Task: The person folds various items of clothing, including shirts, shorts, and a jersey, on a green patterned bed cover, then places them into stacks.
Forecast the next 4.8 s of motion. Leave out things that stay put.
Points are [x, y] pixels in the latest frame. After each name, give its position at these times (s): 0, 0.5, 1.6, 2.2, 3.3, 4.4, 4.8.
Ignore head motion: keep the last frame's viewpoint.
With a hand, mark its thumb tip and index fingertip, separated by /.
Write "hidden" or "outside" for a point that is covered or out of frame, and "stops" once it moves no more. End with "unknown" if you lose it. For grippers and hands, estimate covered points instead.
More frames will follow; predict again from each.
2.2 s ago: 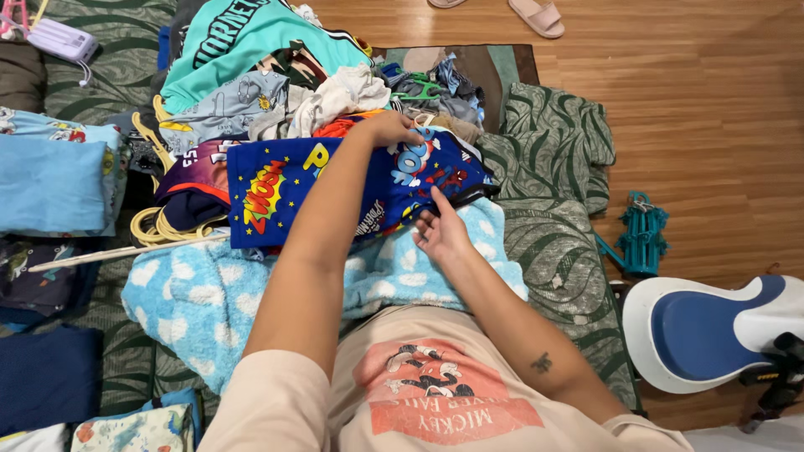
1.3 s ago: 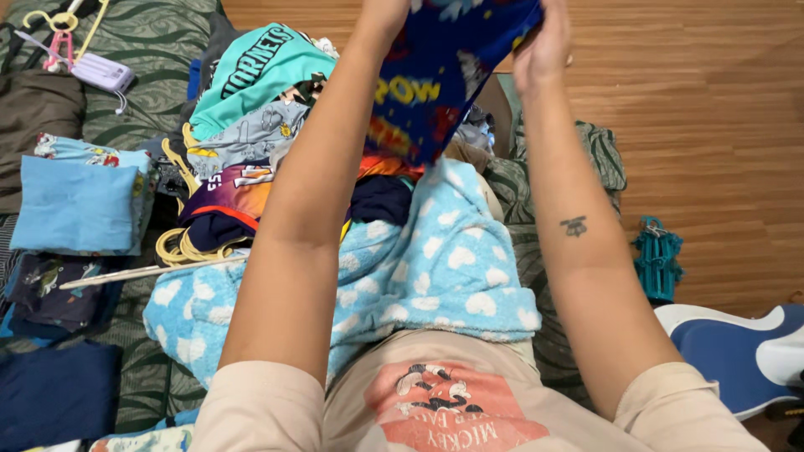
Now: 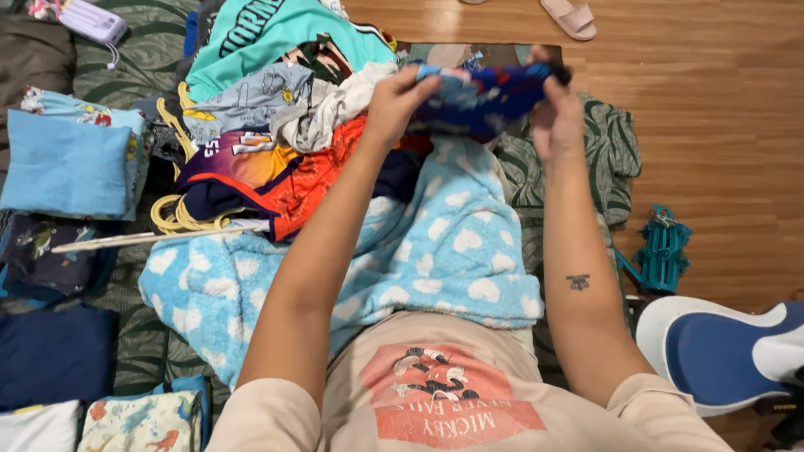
blue Spider-Man shirt: [480, 100] [478, 191] [456, 193] [296, 137] [138, 170] [119, 174] [119, 174]
white printed shirt: [333, 107] [333, 107] [333, 107] [333, 107] [333, 107] [349, 132] [334, 140]
left hand: [437, 87]/[440, 81] [465, 259]/[474, 254] [420, 203]/[428, 204] [252, 176]/[207, 151] [128, 153]/[88, 133] [234, 144]/[235, 149] [332, 162]/[322, 147]
right hand: [548, 85]/[543, 58] [595, 217]/[571, 209] [485, 179]/[499, 176] [317, 126]/[305, 119] [147, 150]/[146, 140] [375, 118]/[384, 133] [366, 139]/[356, 125]

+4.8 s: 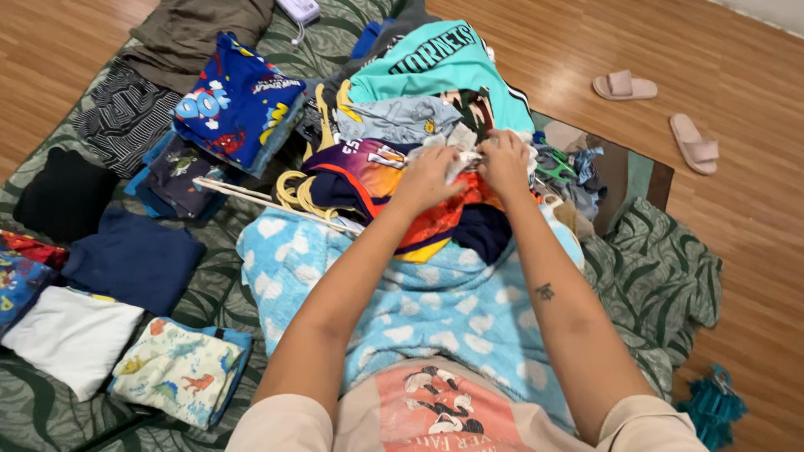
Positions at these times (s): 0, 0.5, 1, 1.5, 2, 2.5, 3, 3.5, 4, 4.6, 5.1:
white printed shirt: [467, 158] [471, 172] [460, 201] [464, 201] [460, 220] [502, 198] [565, 209] [617, 209] [562, 172] [403, 159] [404, 181]
left hand: [451, 175]/[448, 158] [421, 161]/[426, 148] [393, 142]/[389, 133] [421, 176]/[418, 145] [449, 207]/[453, 189] [500, 162]/[483, 165] [521, 169]/[523, 150] [556, 114]/[556, 104] [483, 60]/[477, 62] [309, 57]/[306, 58] [298, 153]/[301, 148]
right hand: [483, 165]/[481, 150] [507, 201]/[512, 189] [532, 169]/[530, 159] [467, 225]/[467, 194] [506, 187]/[501, 177] [554, 163]/[540, 159] [678, 173]/[643, 176] [775, 228]/[751, 214] [704, 164]/[680, 158] [505, 86]/[496, 88] [495, 197]/[495, 193]

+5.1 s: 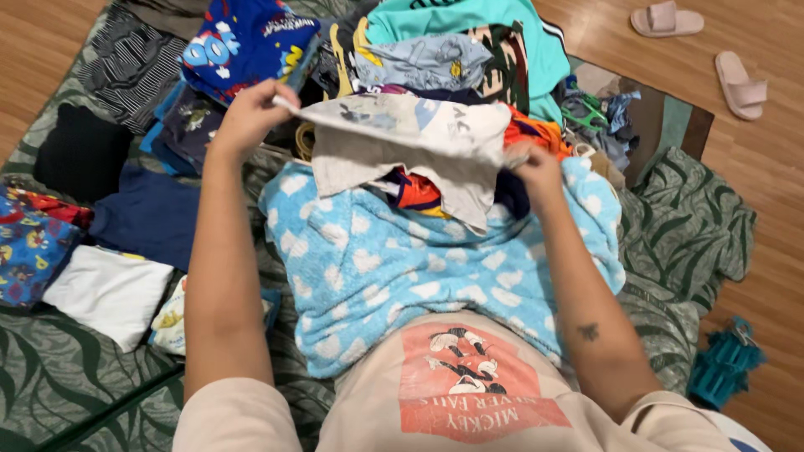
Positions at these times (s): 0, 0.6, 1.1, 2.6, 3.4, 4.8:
white printed shirt: [408, 144] [403, 145] [401, 148] [460, 110] [432, 159] [411, 164]
left hand: [289, 113]/[292, 107] [427, 170]/[437, 160] [480, 191]/[499, 172] unknown
right hand: [510, 162]/[510, 158] [488, 212]/[489, 210] [487, 186]/[487, 183] [491, 161]/[485, 145] [515, 145]/[521, 132] [433, 134]/[408, 108]

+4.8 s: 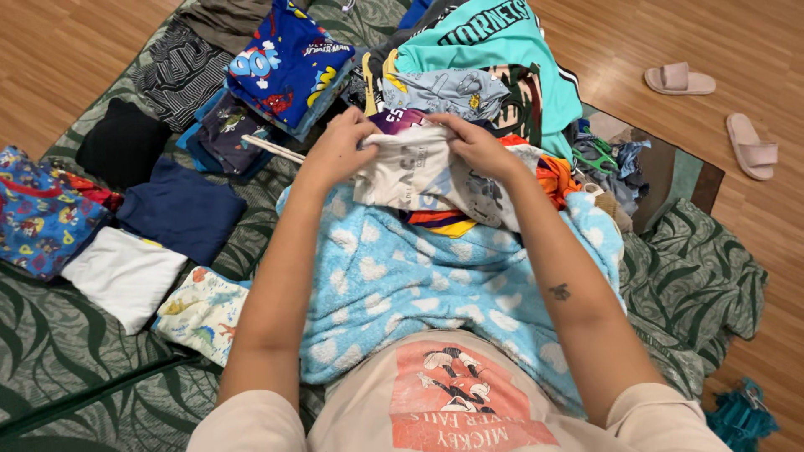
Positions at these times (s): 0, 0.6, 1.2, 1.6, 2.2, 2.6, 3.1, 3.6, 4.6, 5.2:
white printed shirt: [427, 173] [457, 159] [508, 27] [451, 175] [456, 155] [451, 144] [467, 145] [406, 121] [221, 262] [150, 168]
left hand: [374, 151]/[381, 136] [384, 129]/[439, 114] outside/[491, 0] [422, 181]/[430, 171] [429, 147]/[429, 130] [430, 146]/[417, 144] [449, 142]/[447, 146] [369, 118]/[385, 107] [208, 284]/[221, 264] [168, 205]/[156, 189]
right hand: [450, 148]/[429, 122] [487, 135]/[479, 132] [555, 27]/[555, 31] [473, 205]/[465, 198] [475, 153]/[476, 145] [454, 146]/[472, 118] [467, 163]/[482, 142] [432, 131]/[415, 124] [238, 259]/[220, 226] [245, 186]/[241, 174]

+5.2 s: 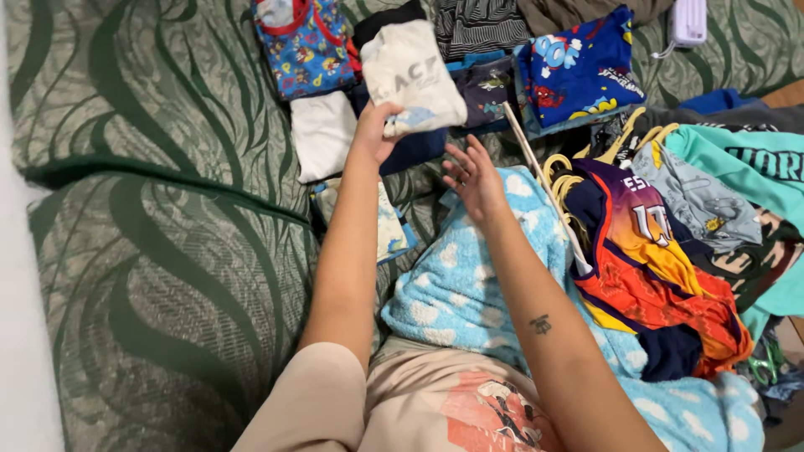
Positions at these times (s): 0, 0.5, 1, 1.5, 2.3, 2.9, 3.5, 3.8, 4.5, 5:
white printed shirt: [410, 78] [400, 115] [415, 121] stops
white plastic hanger: [543, 182] [543, 182] [543, 182] [532, 178] [563, 148] [667, 149] [630, 143] [595, 144] [532, 152] [530, 137]
orange and purple jersey: [656, 261] [656, 261] [675, 263] [681, 279] [666, 270] [664, 258] [680, 266] [686, 265] [667, 262] [667, 262]
left hand: [394, 113]/[395, 95] [390, 149]/[369, 128] [560, 179]/[571, 147] [535, 163]/[498, 131] [520, 157]/[521, 145] [581, 164]/[584, 148] [559, 162]/[548, 163] [571, 191]/[553, 156] [542, 181]/[535, 166] [544, 173]/[542, 165]
right hand: [473, 150]/[470, 135] [469, 153]/[463, 142] [611, 208]/[628, 201] [623, 240]/[629, 240] [593, 220]/[592, 232] [686, 222]/[672, 229] [621, 237]/[622, 247] [606, 237]/[617, 240] [559, 230]/[559, 207] [556, 164]/[563, 158]

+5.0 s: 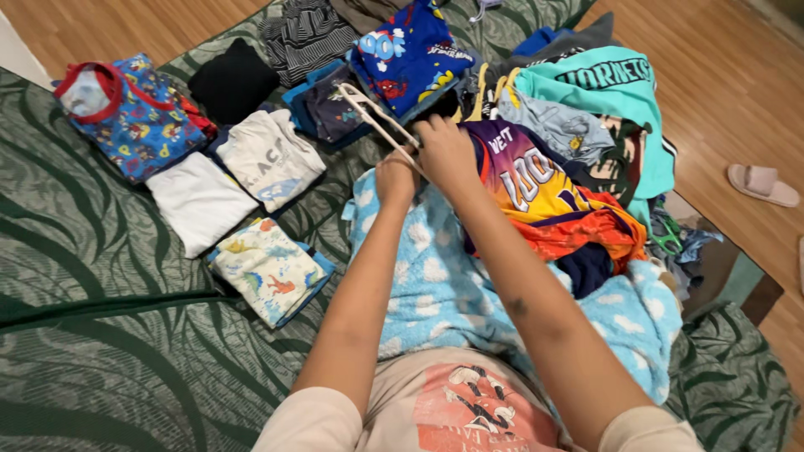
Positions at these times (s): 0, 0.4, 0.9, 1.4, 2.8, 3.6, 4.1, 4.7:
white plastic hanger: [389, 132] [421, 149] [407, 175] [388, 144] [365, 154] [638, 168] [659, 191] [616, 185]
orange and purple jersey: [543, 195] [539, 194] [542, 204] [551, 205] [532, 202] [542, 250] [545, 262] [554, 247]
left hand: [419, 158]/[416, 152] [423, 157]/[419, 139] [433, 155]/[431, 151] [393, 139]/[401, 145] [365, 141]/[378, 140] [585, 154]/[588, 141] [571, 193]/[552, 169] [545, 154]/[554, 138]
right hand: [420, 148]/[425, 139] [422, 155]/[429, 141] [525, 110]/[532, 111] [480, 187]/[470, 175] [417, 108]/[417, 99] [634, 200]/[613, 201] [664, 224]/[632, 237] [637, 222]/[621, 246]

